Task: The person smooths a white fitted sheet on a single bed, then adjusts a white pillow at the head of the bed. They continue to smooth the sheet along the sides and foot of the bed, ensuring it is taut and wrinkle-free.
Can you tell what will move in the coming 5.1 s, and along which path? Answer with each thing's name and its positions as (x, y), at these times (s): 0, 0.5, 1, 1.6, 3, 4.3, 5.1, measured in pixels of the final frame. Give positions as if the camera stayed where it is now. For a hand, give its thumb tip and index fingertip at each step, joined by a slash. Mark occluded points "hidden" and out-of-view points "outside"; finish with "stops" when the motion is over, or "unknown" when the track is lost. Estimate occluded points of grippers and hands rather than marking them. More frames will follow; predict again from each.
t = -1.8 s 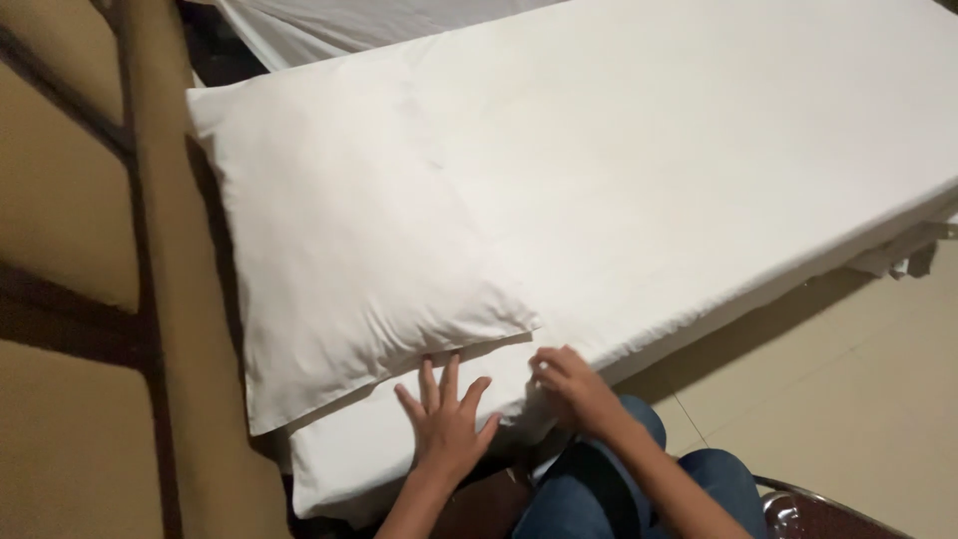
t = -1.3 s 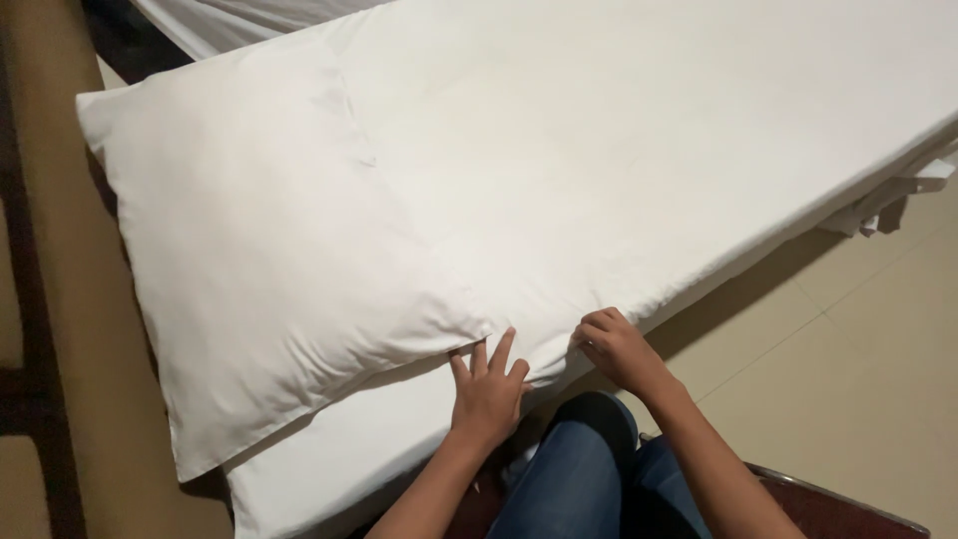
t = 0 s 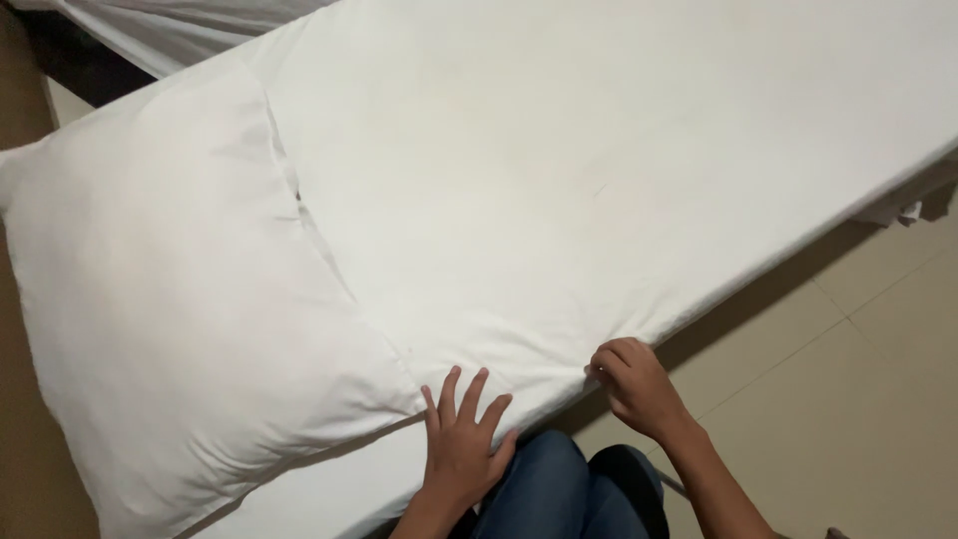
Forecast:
white bed sheet: (599, 150) (627, 101) stops
left hand: (513, 434)/(507, 397) (568, 340)/(549, 275) (623, 270)/(584, 154) (716, 140)/(642, 20) outside outside outside
right hand: (598, 375)/(596, 367) (693, 267)/(682, 227) (951, 180)/(927, 111) outside outside outside outside

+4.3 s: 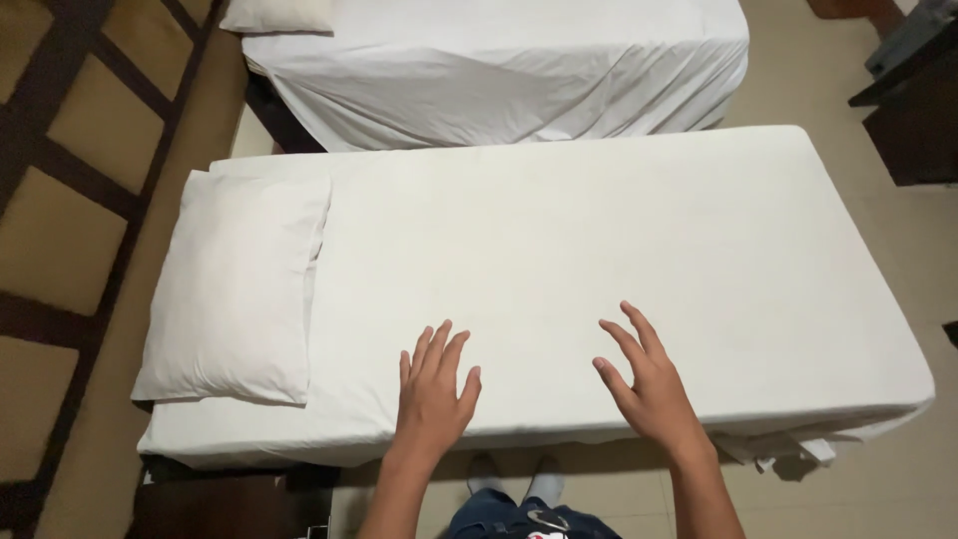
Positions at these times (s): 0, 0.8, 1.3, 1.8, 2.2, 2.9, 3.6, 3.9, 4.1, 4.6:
left hand: (474, 372)/(465, 336) (531, 382)/(524, 344) (700, 429)/(691, 383) (839, 416)/(835, 370) (917, 358)/(913, 316) outside outside outside outside outside
right hand: (596, 361)/(601, 323) (656, 396)/(671, 357) (892, 487)/(905, 441) outside outside outside outside outside outside outside

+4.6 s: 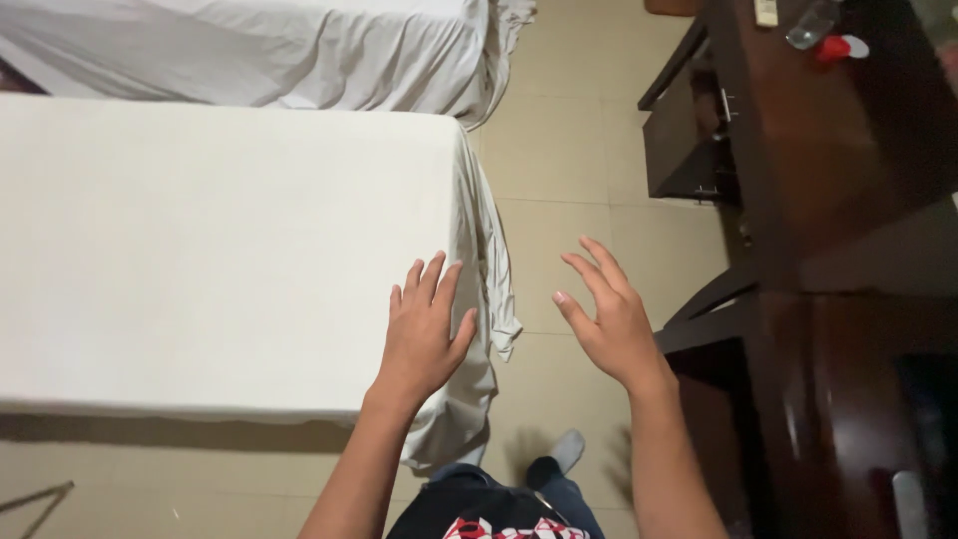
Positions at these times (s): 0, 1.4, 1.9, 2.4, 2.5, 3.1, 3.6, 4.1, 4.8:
left hand: (472, 314)/(455, 264) (549, 148)/(533, 113) (543, 80)/(528, 49) (564, 23)/outside (569, 14)/outside outside outside outside outside
right hand: (559, 297)/(565, 256) (626, 124)/(625, 102) (605, 51)/(603, 31) outside outside outside outside outside outside

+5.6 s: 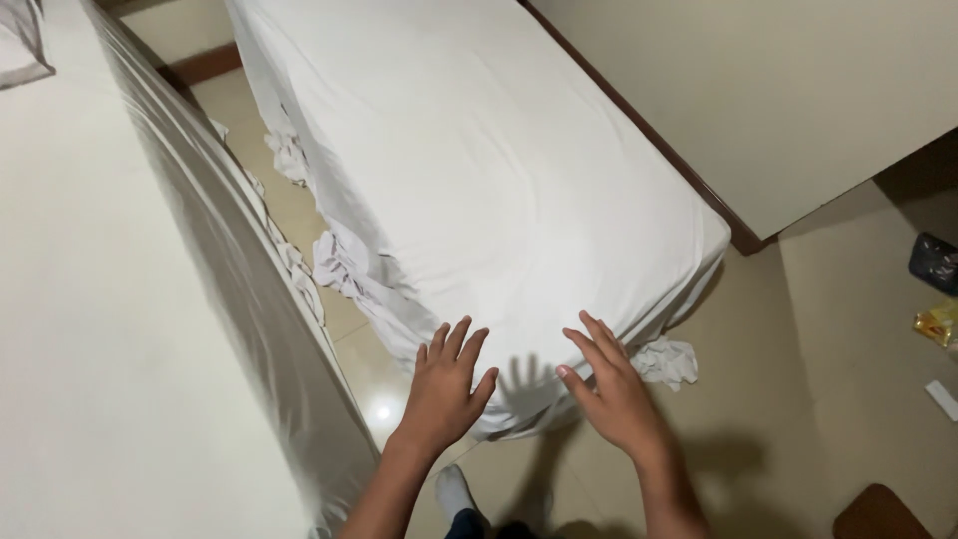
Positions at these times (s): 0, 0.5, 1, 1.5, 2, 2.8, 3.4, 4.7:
white bed sheet: (457, 135) (457, 135) (457, 135) (457, 135) (457, 135) (465, 232) stops
left hand: (492, 373)/(482, 330) (483, 343)/(471, 310) (471, 348)/(461, 320) (472, 349)/(465, 349) (470, 362)/(464, 362) (470, 389)/(465, 387) (498, 416)/(488, 412) (435, 367)/(441, 348)
right hand: (560, 369)/(562, 329) (522, 326)/(522, 294) (489, 346)/(493, 312) (493, 347)/(496, 345) (497, 341)/(501, 343) (500, 407)/(503, 385) (516, 399)/(517, 398) (487, 381)/(490, 355)

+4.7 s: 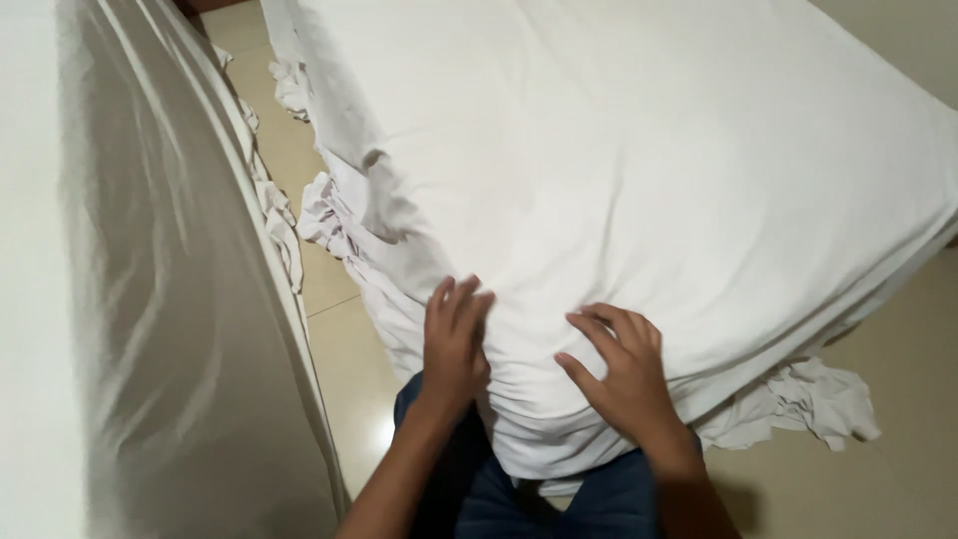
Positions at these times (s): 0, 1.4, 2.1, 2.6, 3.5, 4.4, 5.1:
white bed sheet: (561, 97) (537, 91) (547, 91) (537, 103) (537, 101) (541, 66) (541, 66)
left hand: (475, 328)/(489, 296) (511, 324)/(500, 296) (520, 323)/(518, 323) (573, 375)/(563, 352) (573, 389)/(564, 374) (522, 284)/(494, 232) (480, 205)/(452, 153)
right hand: (558, 360)/(569, 316) (528, 303)/(528, 274) (564, 310)/(566, 310) (638, 351)/(618, 338) (648, 341)/(648, 338) (569, 266)/(570, 228) (566, 190)/(589, 127)

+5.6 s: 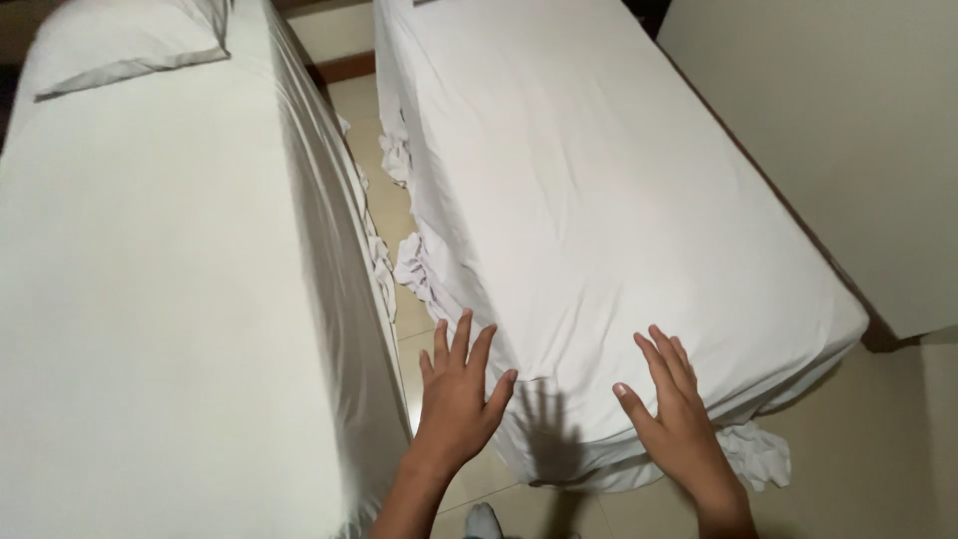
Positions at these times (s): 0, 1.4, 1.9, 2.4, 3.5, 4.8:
left hand: (511, 374)/(490, 328) (410, 154)/(387, 121) (381, 67)/(366, 39) (368, 6)/outside outside outside
right hand: (617, 387)/(636, 339) (512, 141)/(530, 102) (460, 77)/(481, 44) (438, 21)/outside outside outside

